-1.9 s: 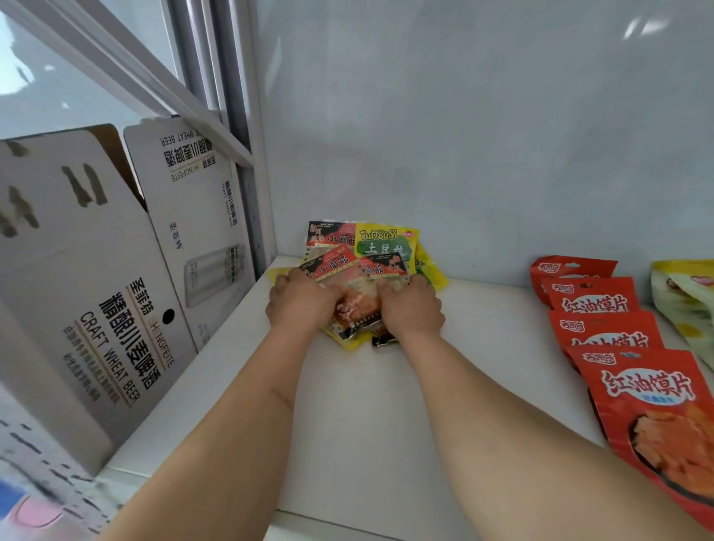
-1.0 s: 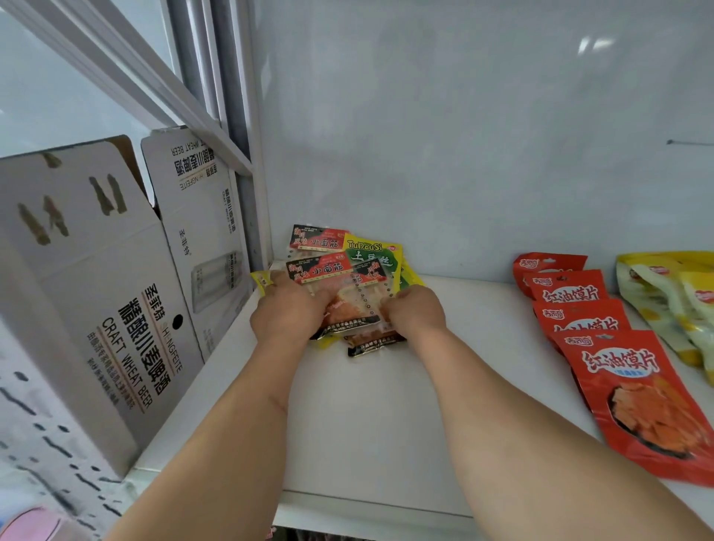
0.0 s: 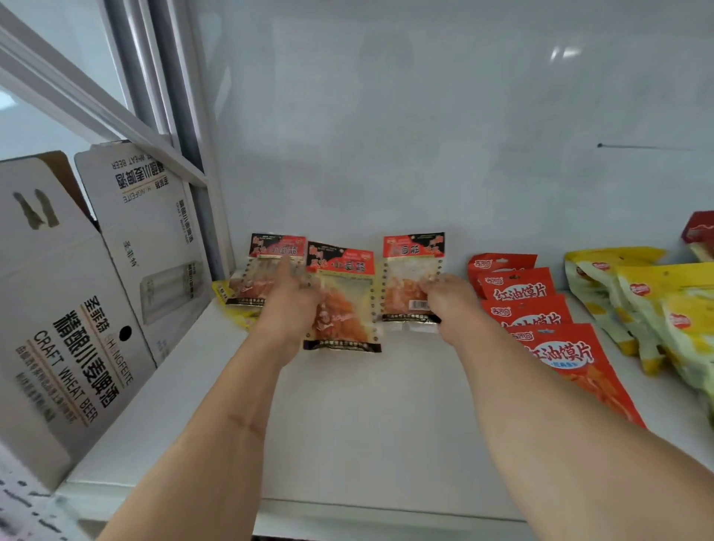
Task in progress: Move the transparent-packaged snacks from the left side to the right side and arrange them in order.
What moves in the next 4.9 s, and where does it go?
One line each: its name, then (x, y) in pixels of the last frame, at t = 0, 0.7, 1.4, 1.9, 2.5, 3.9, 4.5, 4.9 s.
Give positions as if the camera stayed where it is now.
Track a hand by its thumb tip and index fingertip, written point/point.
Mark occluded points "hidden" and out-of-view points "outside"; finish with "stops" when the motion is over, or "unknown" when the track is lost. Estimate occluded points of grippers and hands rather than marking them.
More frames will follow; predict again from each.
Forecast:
clear snack packet with red-black header: (411, 279) (419, 275) (424, 270) stops
clear snack packet with red-black header: (340, 299) (393, 324) (427, 319) (432, 322) (431, 305) stops
clear snack packet with red-black header: (268, 270) (268, 270) (268, 270) (268, 270) (268, 270) (302, 243) (354, 282) (431, 329)
clear snack packet with red-black header: hidden hidden hidden hidden hidden (258, 248) (298, 295) (329, 349)
small yellow potato-shred packet: (337, 274) (337, 274) (337, 274) (337, 274) (333, 291) (345, 293) stops
left hand: (320, 292)/(303, 255) (359, 313)/(367, 313) (390, 308)/(399, 312) (398, 302)/(384, 302) (269, 277)/(260, 272) (244, 249)/(252, 249) (282, 285)/(287, 289) (294, 333)/(307, 339)
right hand: (423, 281)/(419, 288) (434, 288)/(439, 291) (447, 283)/(444, 294) (440, 296)/(445, 293) (335, 272)/(346, 264) (317, 251)/(321, 253) (357, 277)/(365, 278) (442, 317)/(453, 310)

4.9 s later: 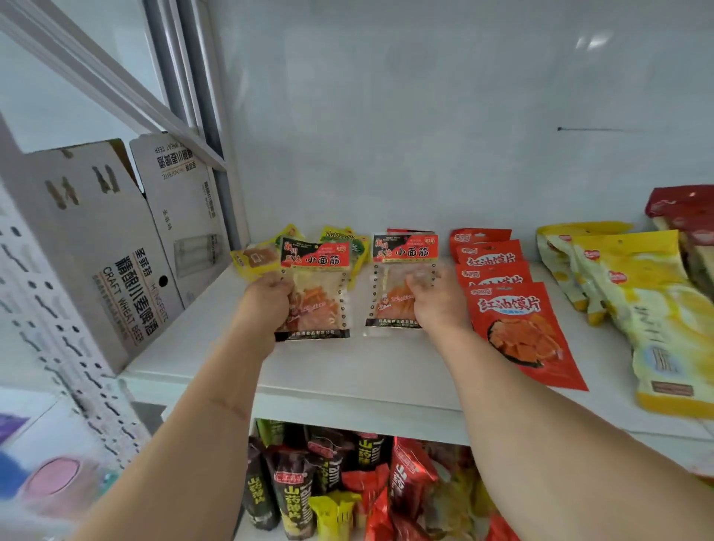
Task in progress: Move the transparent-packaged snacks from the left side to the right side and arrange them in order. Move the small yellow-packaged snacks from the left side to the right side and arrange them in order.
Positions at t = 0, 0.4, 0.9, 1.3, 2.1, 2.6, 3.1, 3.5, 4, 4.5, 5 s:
clear snack packet with red-black header: (402, 282) (407, 297) (415, 296) (419, 276) stops
clear snack packet with red-black header: (314, 289) (340, 313) (366, 322) (408, 326) (407, 332) (342, 259) stops
small yellow potato-shred packet: (344, 248) (344, 248) (344, 248) (344, 248) (344, 248) (337, 258) (337, 263) (327, 266) (319, 273) (334, 272) (335, 257)
small yellow potato-shred packet: hidden (288, 243) (288, 243) (288, 243) (288, 243) (288, 243) (281, 237) (264, 249) (276, 267) (286, 268) (273, 275)
left hand: (289, 280)/(299, 285) (311, 302)/(318, 314) (333, 307)/(335, 325) (373, 307)/(376, 322) (362, 302)/(354, 307) (299, 267)/(296, 270) (292, 243)/(293, 235) (282, 251)/(283, 258) (267, 252)/(265, 263) (297, 263)/(268, 262) (281, 278)/(266, 272)
right hand: (410, 271)/(423, 269) (421, 290)/(437, 285) (430, 289)/(442, 284) (430, 305)/(429, 307) (424, 300)/(434, 296) (353, 256)/(368, 251) (334, 261)/(357, 259) (324, 255)/(350, 254) (336, 261)/(336, 263) (336, 258)/(343, 258) (334, 238)/(334, 247)

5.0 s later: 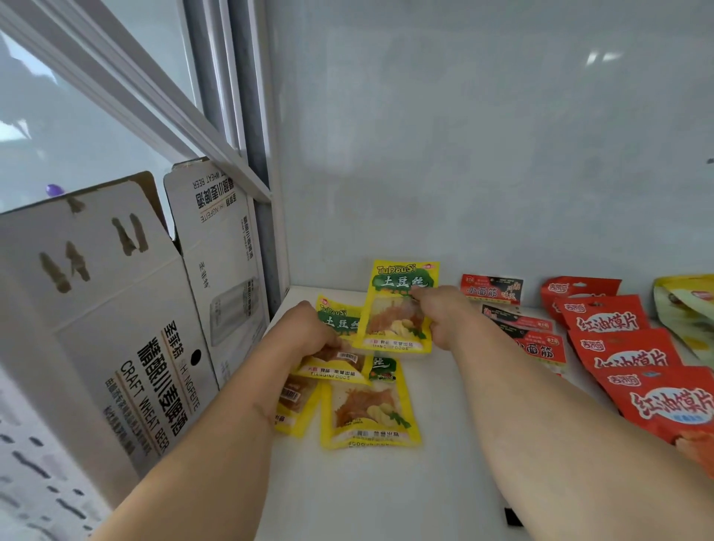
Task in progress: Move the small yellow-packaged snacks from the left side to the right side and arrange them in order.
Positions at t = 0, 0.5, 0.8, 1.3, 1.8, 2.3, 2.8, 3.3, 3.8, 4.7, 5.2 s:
small yellow potato-shred packet: (399, 307) (394, 296) (400, 281) (394, 295) (397, 292) (396, 268) stops
small yellow potato-shred packet: (337, 341) (333, 338) (334, 347) (321, 339) (338, 321) (388, 307) (394, 314) stops
small yellow potato-shred packet: (369, 404) (369, 404) (369, 404) (369, 404) (369, 404) (369, 404) (369, 404) (377, 449) (384, 483) (371, 374) (377, 361)
small yellow potato-shred packet: (293, 402) (293, 402) (293, 402) (293, 402) (293, 402) (293, 402) (293, 402) (306, 450) (254, 478) (246, 414) (282, 400)
left hand: (342, 341)/(322, 333) (331, 332)/(323, 322) (335, 341)/(329, 329) (321, 334)/(318, 323) (339, 309)/(335, 303) (385, 292)/(380, 291) (374, 283)/(351, 279) (310, 378)/(286, 386) (310, 433)/(271, 394) (271, 368)/(260, 382) (297, 368)/(279, 370)
right hand: (406, 288)/(405, 299) (400, 303)/(398, 292) (405, 290)/(399, 278) (402, 303)/(412, 288) (399, 296)/(420, 280) (433, 317)/(439, 306) (400, 346)/(427, 341) (363, 405)/(421, 400) (363, 449)/(429, 440) (392, 355)/(408, 361) (397, 350)/(418, 350)

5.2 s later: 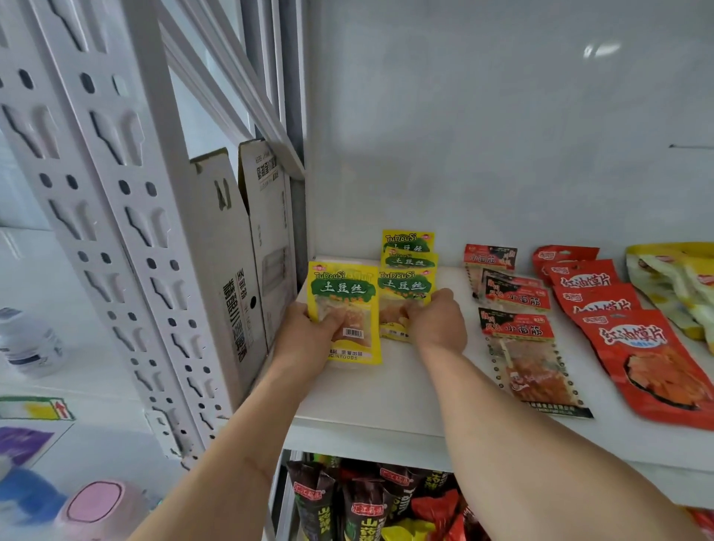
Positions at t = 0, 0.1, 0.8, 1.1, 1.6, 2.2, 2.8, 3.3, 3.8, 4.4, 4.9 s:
small yellow potato-shred packet: (408, 241) (408, 241) (408, 241) (408, 241) (408, 241) (408, 241) (395, 244) (398, 250) (395, 249) (397, 241) (401, 243)
small yellow potato-shred packet: (408, 259) (408, 259) (408, 259) (408, 259) (408, 259) (409, 257) (397, 257) (388, 268) (392, 263) stops
small yellow potato-shred packet: (404, 299) (407, 303) (415, 280) (415, 280) (415, 280) (406, 274) (404, 278) (393, 282) (393, 280) (399, 283) (410, 282)
small yellow potato-shred packet: (344, 312) (355, 313) (401, 326) (404, 341) stops
left hand: (338, 308)/(322, 311) (350, 308)/(332, 313) (404, 316)/(358, 323) (392, 315)/(365, 311) (395, 310)/(360, 304) (389, 258)/(368, 263) (389, 250)/(382, 265) (408, 309)/(389, 284) (409, 307)/(386, 282) (389, 230)/(385, 257) (408, 266)/(384, 255)
right hand: (414, 300)/(431, 302) (420, 297)/(435, 299) (428, 296)/(435, 307) (426, 297)/(437, 302) (429, 292)/(443, 294) (420, 254)/(443, 267) (409, 239)/(428, 258) (389, 261)/(398, 262) (401, 244)/(416, 251) (413, 228)/(421, 246) (407, 235)/(424, 245)

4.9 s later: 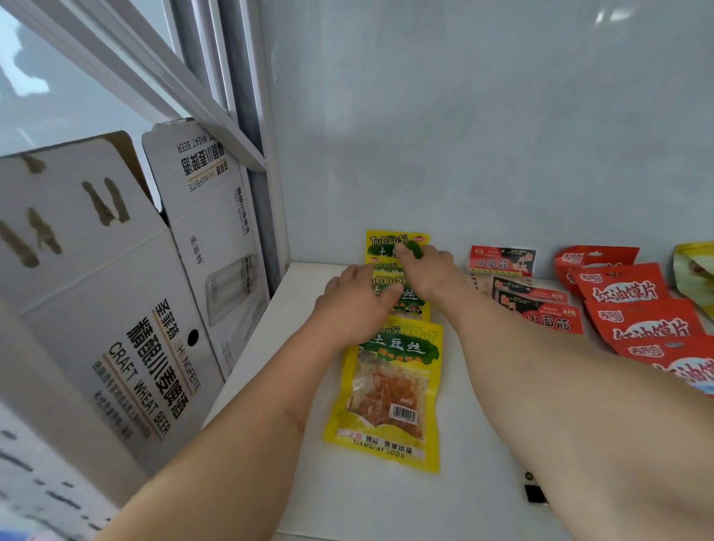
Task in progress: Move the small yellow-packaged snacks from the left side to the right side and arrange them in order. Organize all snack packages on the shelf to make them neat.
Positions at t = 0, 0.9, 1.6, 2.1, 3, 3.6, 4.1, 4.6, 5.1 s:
clear snack packet with red-black header: (531, 292) (523, 292) (511, 291) (485, 281) (474, 284) (500, 283) stops
clear snack packet with red-black header: (544, 317) (534, 321) (521, 316) (495, 305) (481, 307) (518, 307) stops
clear snack packet with red-black header: (560, 385) (560, 385) (560, 385) (558, 412) (541, 393) stops
red snack bag: (681, 363) (681, 363) (681, 363) (681, 363) (681, 363) (681, 363) (702, 414) (669, 414) outside
red snack bag: (645, 322) (645, 322) (645, 322) (645, 322) (645, 322) (646, 322) (648, 321) (622, 322) (608, 322)
left hand: (398, 281)/(370, 264) (530, 302)/(471, 290) (530, 324)/(521, 317) (582, 372)/(532, 327) (549, 357)/(514, 322) (559, 341)/(517, 302) outside/(642, 346) outside/(671, 330) outside/(662, 321)
right hand: (399, 238)/(421, 248) (581, 258)/(566, 279) (583, 259)/(535, 288) (511, 267)/(503, 272) (486, 273)/(479, 278) (597, 276)/(588, 261) outside (698, 322)/(701, 315) (676, 292)/(667, 282)

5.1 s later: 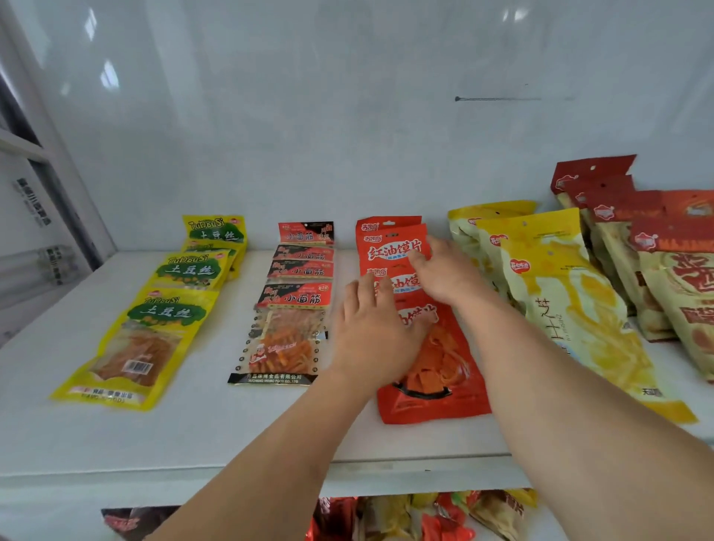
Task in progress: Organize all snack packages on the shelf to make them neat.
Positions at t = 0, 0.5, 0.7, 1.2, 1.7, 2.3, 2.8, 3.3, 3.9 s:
red snack bag: (430, 357) (423, 331) (425, 328) (423, 334) (418, 332) (415, 330) (417, 330) (413, 335) (396, 332)
red snack bag: (396, 280) (389, 270) (388, 271) (397, 267) (384, 268) (377, 273) (380, 266) stops
red snack bag: (394, 247) (378, 247) (376, 249) (393, 244) (383, 245) (377, 256) (379, 245) (392, 245) (392, 245)
left hand: (428, 305)/(384, 270) (453, 339)/(421, 295) (453, 346)/(428, 296) (435, 312)/(395, 276) (434, 306)/(409, 277) (430, 308)/(413, 288) (434, 301)/(408, 279) (456, 304)/(435, 281) (565, 298)/(525, 289)
right hand: (410, 247)/(422, 241) (380, 228)/(391, 221) (372, 230)/(382, 241) (422, 225)/(416, 252) (394, 227)/(406, 224) (387, 247)/(388, 247) (391, 234)/(394, 232) (469, 239)/(464, 236) (608, 294)/(609, 280)

